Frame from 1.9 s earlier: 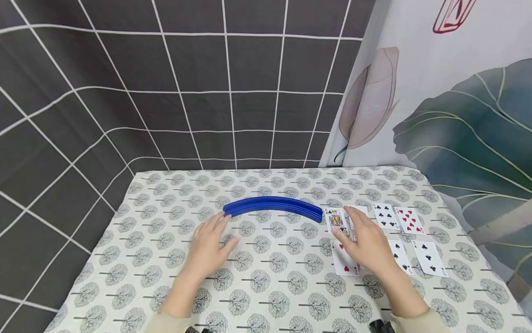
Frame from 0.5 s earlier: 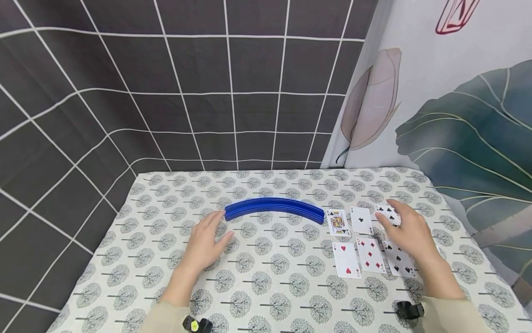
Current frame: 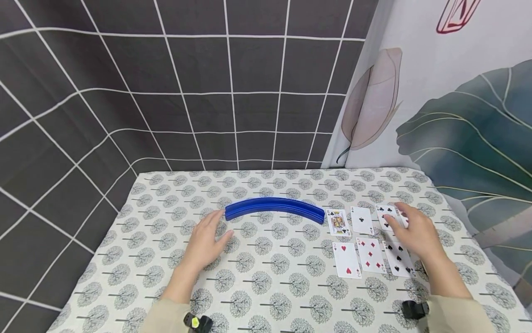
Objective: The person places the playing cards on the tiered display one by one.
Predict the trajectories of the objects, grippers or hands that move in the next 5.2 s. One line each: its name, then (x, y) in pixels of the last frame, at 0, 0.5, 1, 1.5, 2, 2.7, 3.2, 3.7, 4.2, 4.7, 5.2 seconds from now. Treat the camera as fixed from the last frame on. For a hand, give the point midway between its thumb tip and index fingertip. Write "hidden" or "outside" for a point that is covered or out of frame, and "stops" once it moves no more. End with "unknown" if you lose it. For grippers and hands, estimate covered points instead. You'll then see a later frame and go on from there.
red hearts number card: (405, 217) (405, 217) (405, 217) (405, 217) (405, 217) (408, 220) (409, 220) (409, 219) (412, 219) (409, 210) (401, 205)
right hand: (396, 208) (401, 208) (406, 208) (411, 213) (415, 217) (416, 222) unknown

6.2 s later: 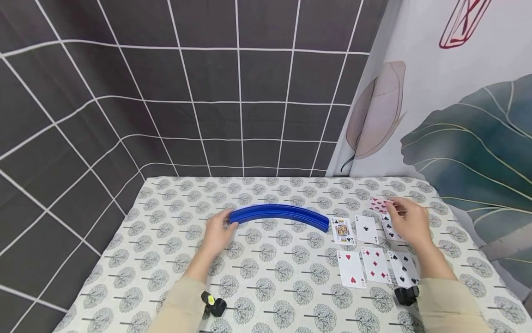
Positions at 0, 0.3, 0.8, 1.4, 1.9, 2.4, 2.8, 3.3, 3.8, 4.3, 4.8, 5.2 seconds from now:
red hearts number card: (381, 205) (370, 204) (354, 201) (326, 195) (311, 195) (303, 195) (297, 197) (285, 198) (273, 199) (264, 201) (258, 203) (254, 203)
right hand: (394, 202) (383, 202) (366, 198) (339, 191) (321, 191) (312, 192) (306, 193) (296, 193) (283, 195) (274, 197) (268, 198) (263, 198)

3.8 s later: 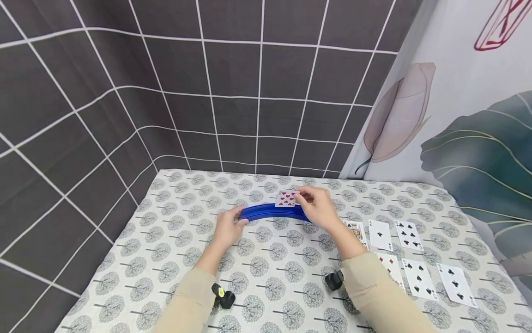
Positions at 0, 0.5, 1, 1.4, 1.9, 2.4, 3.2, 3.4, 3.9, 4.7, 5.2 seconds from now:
red hearts number card: (286, 198) (277, 200) (270, 201) (266, 202) (262, 201) (259, 200) (255, 201) stops
right hand: (297, 195) (287, 196) (281, 197) (276, 197) (271, 196) (268, 194) (264, 196) (266, 194) (277, 196) (292, 200) (300, 203)

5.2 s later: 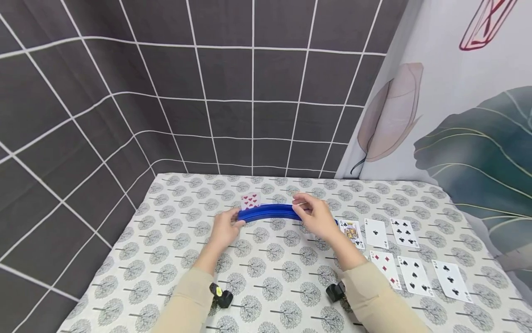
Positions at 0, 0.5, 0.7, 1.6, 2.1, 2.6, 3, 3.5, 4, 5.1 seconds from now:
right hand: (296, 203) (306, 204) (313, 204) (342, 209) (355, 212) (363, 214) (368, 217) (373, 219) (382, 220) (403, 232)

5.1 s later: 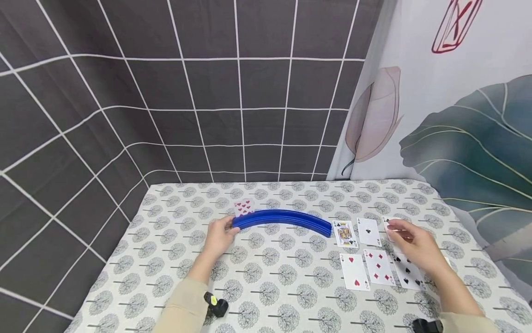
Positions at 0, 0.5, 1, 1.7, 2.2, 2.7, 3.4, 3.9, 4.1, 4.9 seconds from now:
three of clubs card: (443, 275) (443, 275) (443, 275) (443, 275) (443, 275) (445, 280) (424, 254) (396, 231) (386, 227) (362, 218)
right hand: (393, 228) (406, 232) (419, 237) (430, 249) (443, 262) (448, 269) (440, 240) (415, 226) (405, 221) (378, 212)

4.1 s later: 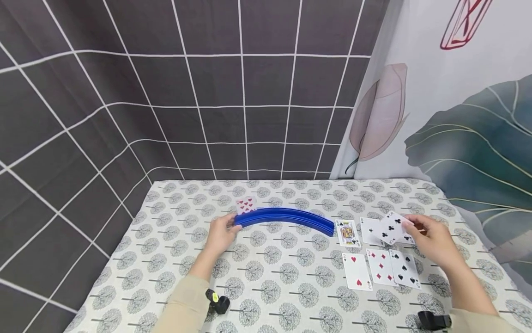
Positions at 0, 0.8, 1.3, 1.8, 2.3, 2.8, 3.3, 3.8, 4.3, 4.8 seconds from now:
three of clubs card: (390, 228) (366, 218) (351, 215) (339, 214) (331, 213) (322, 213) (315, 214) (305, 213) (296, 214) (289, 216)
right hand: (409, 222) (382, 211) (366, 208) (354, 207) (345, 205) (335, 206) (328, 206) (318, 206) (308, 208) (301, 208)

